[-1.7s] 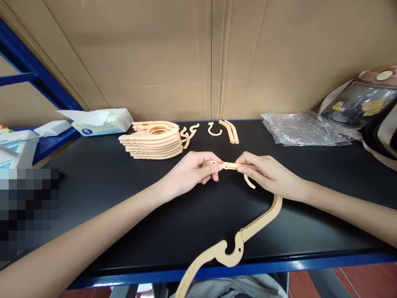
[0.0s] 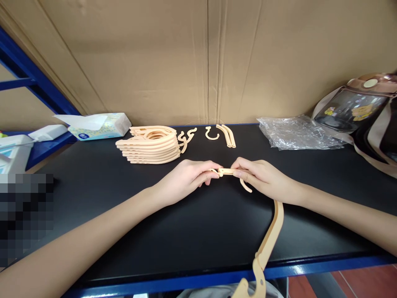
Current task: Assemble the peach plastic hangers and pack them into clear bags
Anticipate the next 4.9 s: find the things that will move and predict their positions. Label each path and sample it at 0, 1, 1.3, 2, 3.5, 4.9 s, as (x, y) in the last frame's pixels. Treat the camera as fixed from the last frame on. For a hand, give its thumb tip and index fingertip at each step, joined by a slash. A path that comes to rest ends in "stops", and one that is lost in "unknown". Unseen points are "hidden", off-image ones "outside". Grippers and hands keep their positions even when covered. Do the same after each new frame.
peach folding hanger: (273, 214) (275, 212) (275, 213) (271, 211) (260, 197) (248, 197)
left hand: (217, 174)/(223, 173) (220, 170)/(220, 177) (224, 170)/(220, 178) (215, 169)/(218, 170) (215, 169)/(216, 156) (214, 169)/(196, 161)
right hand: (234, 172)/(235, 178) (234, 172)/(236, 177) (233, 173)/(236, 178) (230, 175)/(234, 180) (239, 164)/(228, 151) (239, 194)/(233, 204)

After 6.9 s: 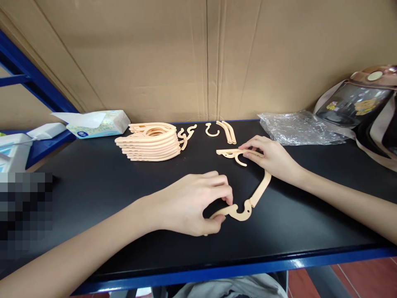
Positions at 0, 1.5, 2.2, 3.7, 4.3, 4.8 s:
peach folding hanger: (256, 182) (244, 184) (234, 174) (230, 184) (228, 184) (225, 165)
left hand: (221, 217)/(229, 209) (248, 228)/(237, 209) (220, 186)/(232, 163) (229, 204)/(233, 165) (230, 205)/(232, 169) (217, 182)/(229, 144)
right hand: (244, 152)/(239, 152) (239, 159)/(233, 156) (239, 161)/(229, 160) (241, 160)/(232, 159) (239, 161)/(232, 161) (243, 153)/(236, 155)

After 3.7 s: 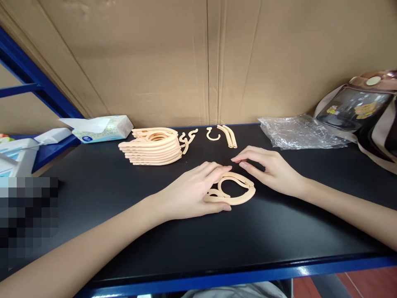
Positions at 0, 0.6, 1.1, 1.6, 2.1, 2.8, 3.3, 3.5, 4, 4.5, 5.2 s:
peach folding hanger: (231, 189) (229, 188) (225, 170) (150, 121) (151, 130) stops
left hand: (230, 209)/(234, 170) (232, 210)/(233, 173) (218, 187)/(230, 149) (158, 128)/(155, 107) (156, 139)/(157, 114) (158, 140)/(158, 116) (157, 142)/(159, 116) (157, 142)/(158, 114) (182, 133)/(179, 116) (216, 185)/(218, 163) (215, 185)/(216, 166)
right hand: (242, 164)/(233, 164) (240, 165)/(233, 165) (244, 157)/(237, 159) (241, 165)/(234, 167) (241, 167)/(234, 168) (241, 167)/(234, 169) (241, 167)/(234, 169) (241, 168)/(234, 170) (241, 167)/(234, 169) (241, 167)/(234, 169) (247, 157)/(239, 156)

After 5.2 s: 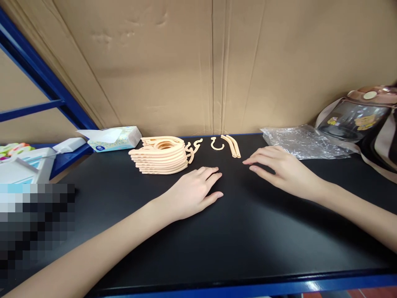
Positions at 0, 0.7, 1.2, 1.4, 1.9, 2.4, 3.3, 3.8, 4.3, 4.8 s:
peach hanger hook: (216, 144) (216, 144) (216, 144) (216, 144) (216, 144) (216, 144) (216, 144) (216, 144) (216, 144) (217, 158)
peach notched hanger end piece: (190, 152) (190, 152) (198, 158) (201, 160) (211, 178) (214, 181) (219, 181) (220, 181) (234, 204) (234, 204)
peach notched hanger end piece: (197, 146) (197, 146) (204, 150) (209, 157) (218, 176) (218, 175) (224, 175) (224, 174) (231, 194) (231, 194)
left hand: (222, 195)/(222, 176) (221, 192)/(222, 175) (219, 189)/(220, 180) (214, 182)/(211, 176) (206, 188)/(207, 189) (200, 187)/(205, 188) (205, 187)/(209, 187) (207, 188)/(215, 188) (220, 168)/(222, 156) (221, 168)/(218, 165)
right hand: (252, 168)/(244, 167) (204, 155)/(196, 151) (207, 162)/(201, 158) (217, 173)/(208, 168) (232, 192)/(218, 186) (236, 184)/(224, 181) (236, 175)/(229, 175) (235, 176)/(228, 178) (239, 165)/(231, 155) (242, 161)/(237, 153)

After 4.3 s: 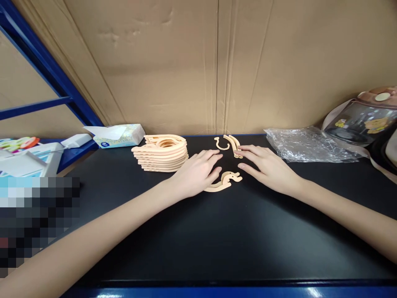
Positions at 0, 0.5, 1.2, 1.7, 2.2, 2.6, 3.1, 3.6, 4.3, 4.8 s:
peach hanger hook: (221, 145) (218, 158) (215, 168) (219, 189) (204, 184) (216, 176) (227, 165) (226, 173) (246, 151) (248, 150)
peach curved hanger arm: (233, 145) (240, 146) (238, 155) (238, 169) (237, 172) (240, 174) stops
peach curved hanger arm: (238, 143) (244, 144) (240, 152) (239, 165) (238, 168) (241, 170) (231, 168) stops
left hand: (221, 167)/(224, 156) (222, 167)/(220, 165) (225, 187)/(227, 184) (227, 192)/(229, 191) (200, 179)/(205, 181) (217, 171)/(224, 174) (220, 166)/(221, 165) (223, 169)/(226, 172) (220, 181)/(219, 179) (218, 174)/(213, 176)
right hand: (240, 166)/(233, 155) (244, 161)/(239, 153) (250, 159)/(244, 160) (251, 172)/(238, 166) (244, 173)/(236, 169) (237, 180)/(226, 164) (237, 183)/(240, 178) (240, 184)/(228, 183) (248, 155)/(248, 150) (247, 156)/(251, 153)

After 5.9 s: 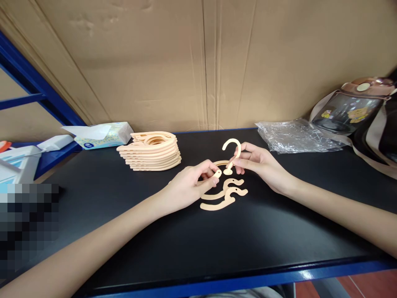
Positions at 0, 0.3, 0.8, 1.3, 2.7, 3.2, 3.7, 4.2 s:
peach hanger hook: (233, 153) (232, 155) (228, 162) (231, 162) (205, 153) (212, 156) (213, 155) (212, 152)
peach curved hanger arm: (205, 180) (208, 183) (204, 182) (205, 185) (193, 184) (193, 189) (195, 190) (197, 188)
peach curved hanger arm: (223, 162) (223, 162) (223, 162) (223, 162) (231, 174) (233, 175) (235, 176) (236, 178)
left hand: (220, 179)/(220, 179) (225, 186)/(226, 185) (222, 187)/(224, 185) (224, 185)/(227, 182) (211, 163)/(215, 167) (216, 167)/(221, 169) stops
right hand: (232, 162)/(236, 157) (232, 163)/(234, 159) (229, 170)/(231, 166) (229, 171)/(237, 168) (229, 171)/(246, 181) (227, 180)/(247, 180) (228, 182)/(252, 181) (227, 181)/(257, 185)

